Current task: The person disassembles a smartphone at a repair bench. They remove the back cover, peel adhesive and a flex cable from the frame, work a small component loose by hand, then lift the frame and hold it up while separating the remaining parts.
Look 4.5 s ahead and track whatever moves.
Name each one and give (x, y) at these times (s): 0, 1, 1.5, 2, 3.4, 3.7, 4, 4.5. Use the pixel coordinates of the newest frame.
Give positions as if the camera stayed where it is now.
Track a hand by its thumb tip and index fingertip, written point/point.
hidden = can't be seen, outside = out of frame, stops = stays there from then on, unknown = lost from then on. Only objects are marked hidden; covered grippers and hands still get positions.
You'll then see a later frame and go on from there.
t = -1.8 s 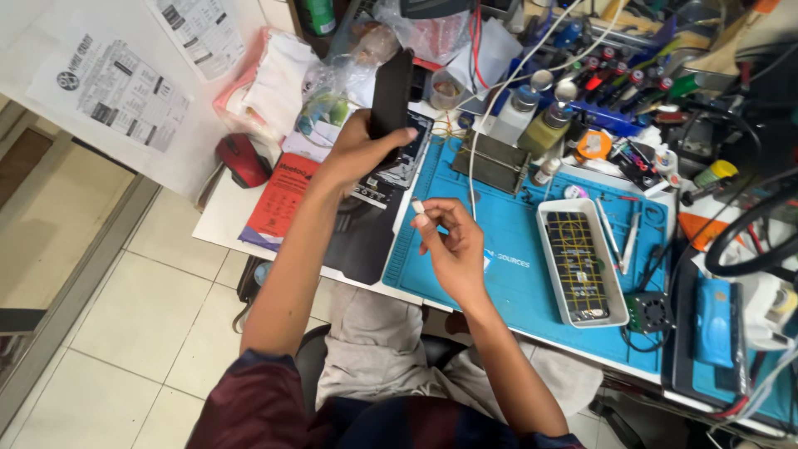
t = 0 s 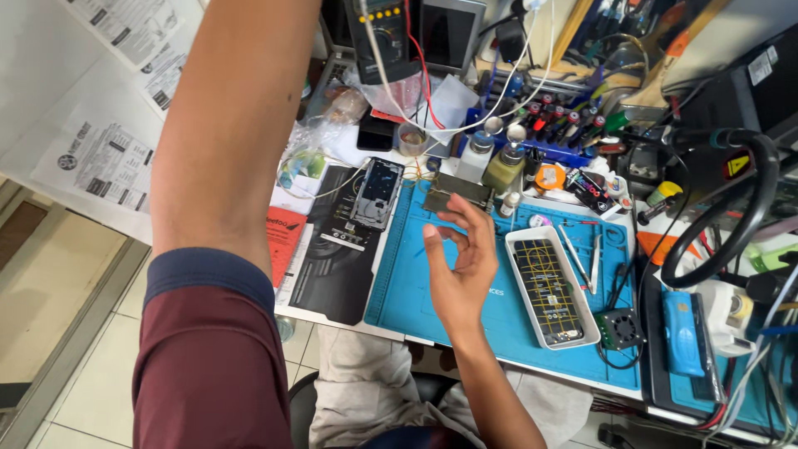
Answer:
small blue packet with barcode label: (445, 291) (445, 291) (445, 291) (445, 291) (444, 282) (468, 279) (472, 280) (441, 264)
white plastic tray with phone parts: (551, 287) (551, 287) (551, 287) (551, 287) (533, 281) stops
right hand: (428, 231)/(453, 199) (475, 241)/(495, 220) (457, 200)/(467, 181) (453, 112)/(454, 92) (538, 335)/(563, 308) (547, 323)/(574, 304) (553, 316)/(580, 301) (574, 300)/(602, 288)

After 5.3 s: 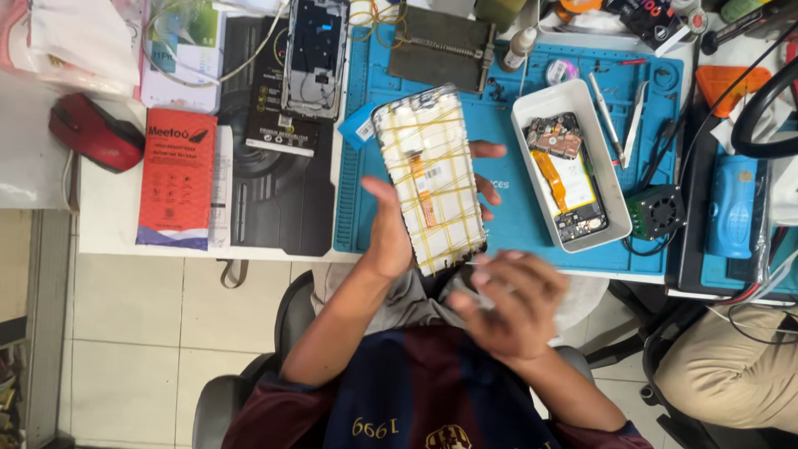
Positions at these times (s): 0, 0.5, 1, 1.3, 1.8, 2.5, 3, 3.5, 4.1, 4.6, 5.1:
phone screen and frame assembly: (430, 178) (460, 171) (414, 143) (374, 132) (402, 154) (364, 147) (405, 175) (375, 149) (348, 154) (441, 282) (465, 424)
yellow rubber band: (445, 220) (462, 218) (461, 229) (452, 217) (461, 203) (474, 183) hidden hidden hidden hidden hidden
yellow rubber band: hidden hidden hidden hidden (415, 200) (444, 204) (457, 155) stops
yellow rubber band: hidden hidden hidden hidden hidden hidden hidden (441, 214) (461, 197) hidden hidden
left hand: (362, 178)/(471, 134) (383, 152)/(501, 135) (341, 136)/(428, 95) (306, 138)/(384, 81) (337, 138)/(436, 115) (290, 156)/(341, 85) (341, 143)/(425, 112) (301, 140)/(378, 92) (269, 133)/(345, 73) (385, 173)/(464, 161) (427, 213)/(495, 207)
right hand: (454, 279)/(477, 272) (478, 247)/(483, 233) (501, 230)/(497, 226) (471, 222)/(467, 218) (446, 198)/(450, 186) (469, 221)/(466, 221) (463, 192)/(468, 182) (469, 217)/(464, 216) (474, 206)/(470, 204) (478, 180)/(489, 174) (556, 177)/(556, 178)

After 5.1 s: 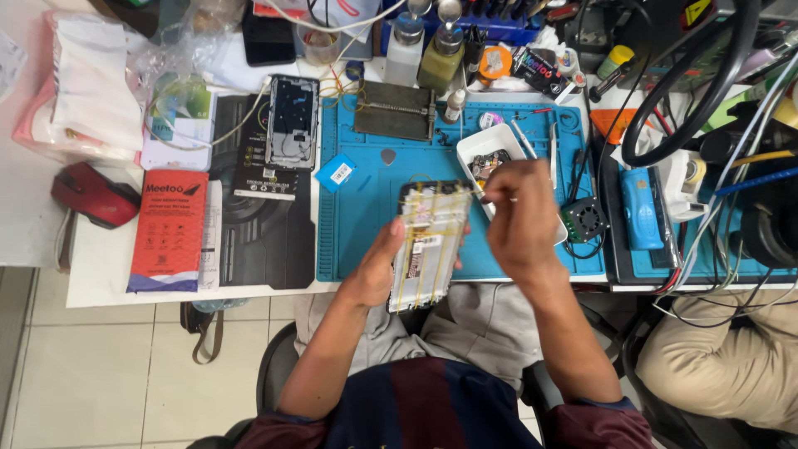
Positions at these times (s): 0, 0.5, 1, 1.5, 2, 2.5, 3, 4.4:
phone screen and frame assembly: (428, 244) (393, 231) (404, 223) (423, 252) (419, 275) (415, 278) (390, 261) (400, 245)
yellow rubber band: hidden hidden (406, 211) (446, 195) hidden hidden hidden hidden
left hand: (399, 222)/(456, 218) (351, 194)/(419, 197) (364, 191)/(401, 160) (392, 217)/(447, 230) (407, 232)/(452, 261) (405, 238)/(448, 257) (361, 221)/(422, 229) (413, 236)/(424, 216)
right hand: (497, 183)/(495, 180) (454, 188)/(450, 173) (432, 211)/(428, 203) (470, 180)/(464, 179) (447, 203)/(439, 203) (457, 201)/(455, 204) (456, 192)/(447, 179) (482, 188)/(474, 177)

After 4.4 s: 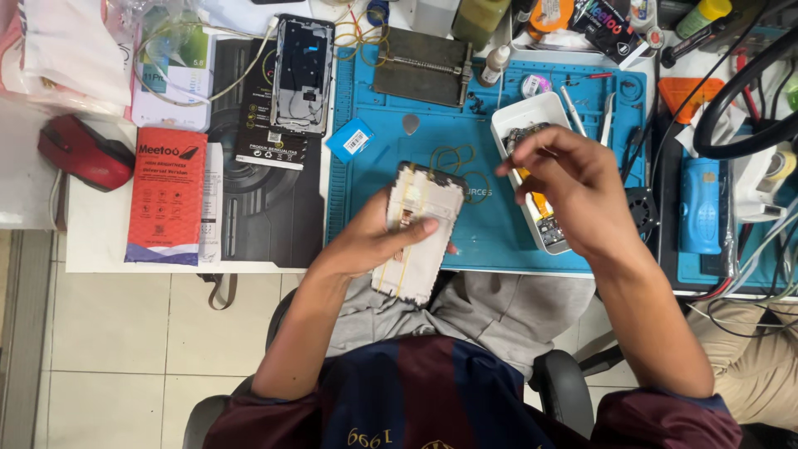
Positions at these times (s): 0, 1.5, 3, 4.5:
phone screen and frame assembly: (418, 233) (368, 178) (301, 204) (313, 204)
yellow rubber band: hidden (350, 186) (287, 207) (300, 206)
left hand: (434, 225)/(447, 200) (301, 156)/(363, 130) (245, 171)/(328, 161) (264, 171)/(343, 163)
right hand: (519, 175)/(511, 162) (474, 178)/(473, 171) (408, 63)/(400, 63) (485, 188)/(473, 184)

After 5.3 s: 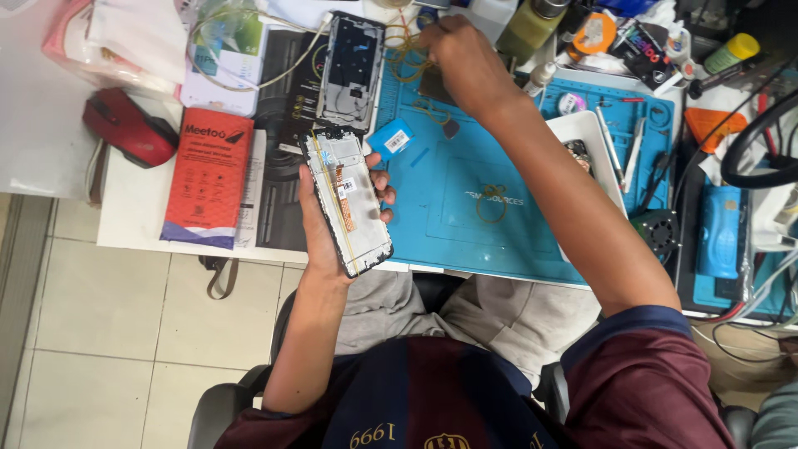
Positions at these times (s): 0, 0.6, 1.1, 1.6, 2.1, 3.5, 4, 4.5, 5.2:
phone screen and frame assembly: (348, 201) (364, 192) (389, 202) (439, 199) (465, 213) (385, 177) (469, 147) (559, 162) (494, 219)
yellow rubber band: (335, 203) (351, 192) (374, 203) (428, 197) (470, 204) (434, 55) hidden hidden hidden
left hand: (298, 166)/(377, 161) (318, 156)/(396, 155) (341, 162)/(429, 161) (399, 159)/(478, 178) (458, 189)/(489, 185) (349, 178)/(353, 136) (398, 134)/(450, 92) (526, 147)/(530, 87) (495, 277)/(457, 132)
right hand: (444, 58)/(425, 45) (499, 205)/(490, 197) (433, 50)/(431, 44) (479, 151)/(480, 152) (485, 174)/(484, 179) (447, 36)/(446, 35) outside/(603, 440) outside (500, 280)/(578, 205)

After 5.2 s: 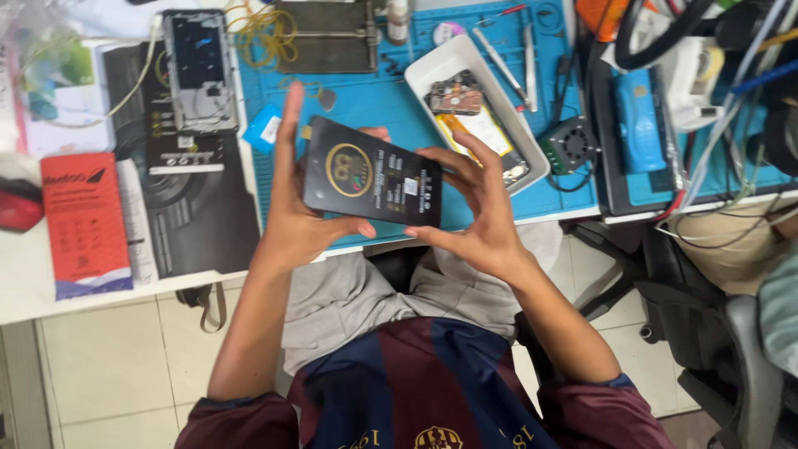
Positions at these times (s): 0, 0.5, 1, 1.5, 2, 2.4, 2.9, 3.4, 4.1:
small blue packet with barcode label: (264, 128) (264, 128) (264, 128) (264, 128) (264, 128) (264, 128) (264, 128) (280, 112) (398, 219)
phone screen and frame assembly: (373, 175) (352, 187) (367, 193) (379, 191) (362, 180) (373, 192) (376, 196) (370, 193) (370, 193)
left hand: (379, 236)/(292, 94) (319, 255)/(302, 129) (331, 234)/(314, 155) (335, 219)/(320, 160) (333, 226)/(284, 140) (334, 235)/(314, 171) (329, 230)/(306, 159) (275, 127)/(269, 123) (392, 219)/(382, 211)
right hand: (410, 236)/(456, 134) (392, 230)/(412, 150) (408, 233)/(418, 154) (421, 222)/(415, 170) (406, 175)/(409, 148) (411, 227)/(405, 158) (417, 229)/(416, 165) (396, 212)/(395, 153) (419, 210)/(408, 188)

